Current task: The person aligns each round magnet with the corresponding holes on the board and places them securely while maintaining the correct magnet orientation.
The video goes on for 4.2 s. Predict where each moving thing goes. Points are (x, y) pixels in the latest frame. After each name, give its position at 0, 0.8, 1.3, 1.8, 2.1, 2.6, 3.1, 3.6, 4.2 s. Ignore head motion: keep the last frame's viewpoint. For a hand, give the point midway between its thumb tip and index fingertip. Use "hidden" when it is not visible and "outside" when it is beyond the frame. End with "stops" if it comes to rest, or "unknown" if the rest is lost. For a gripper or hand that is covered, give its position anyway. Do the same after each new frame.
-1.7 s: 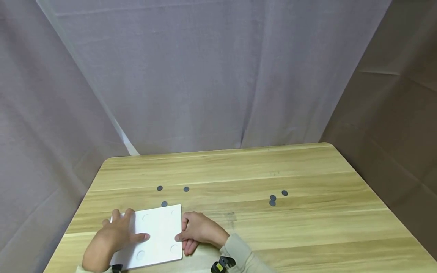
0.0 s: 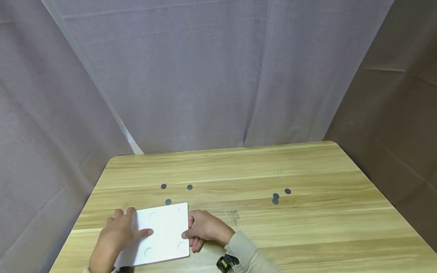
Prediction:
white rectangular board with round holes: (154, 234) (156, 234) (157, 233) (158, 234) (162, 233) (166, 232) (167, 232) (172, 231) (180, 230)
left hand: (151, 219) (153, 219) (154, 219) (155, 218) (159, 218) (162, 218) (164, 218) (168, 216) (170, 219)
right hand: (194, 233) (195, 233) (196, 233) (198, 232) (201, 232) (205, 231) (208, 231) (212, 228) (220, 227)

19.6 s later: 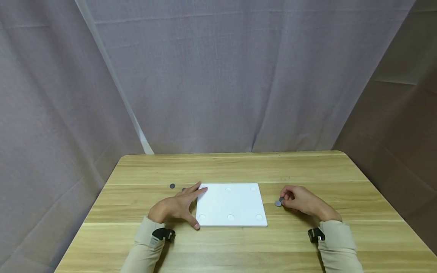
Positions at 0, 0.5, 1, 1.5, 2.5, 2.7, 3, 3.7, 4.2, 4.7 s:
right hand: (288, 201) (288, 201) (285, 201) (279, 197) (285, 203) (286, 203) (289, 201) (292, 202) stops

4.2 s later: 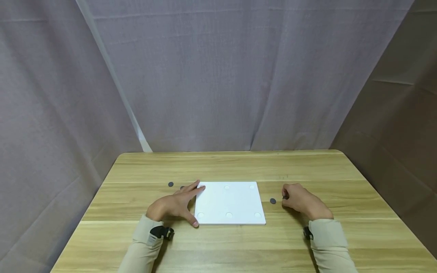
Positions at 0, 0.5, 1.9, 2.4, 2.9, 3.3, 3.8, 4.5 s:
dark round magnet: (285, 196) (285, 197) (263, 192) (254, 197) (254, 197) (253, 196) (252, 192) (252, 188)
right hand: (291, 199) (291, 199) (267, 194) (259, 198) (259, 199) (258, 198) (258, 194) (256, 190)

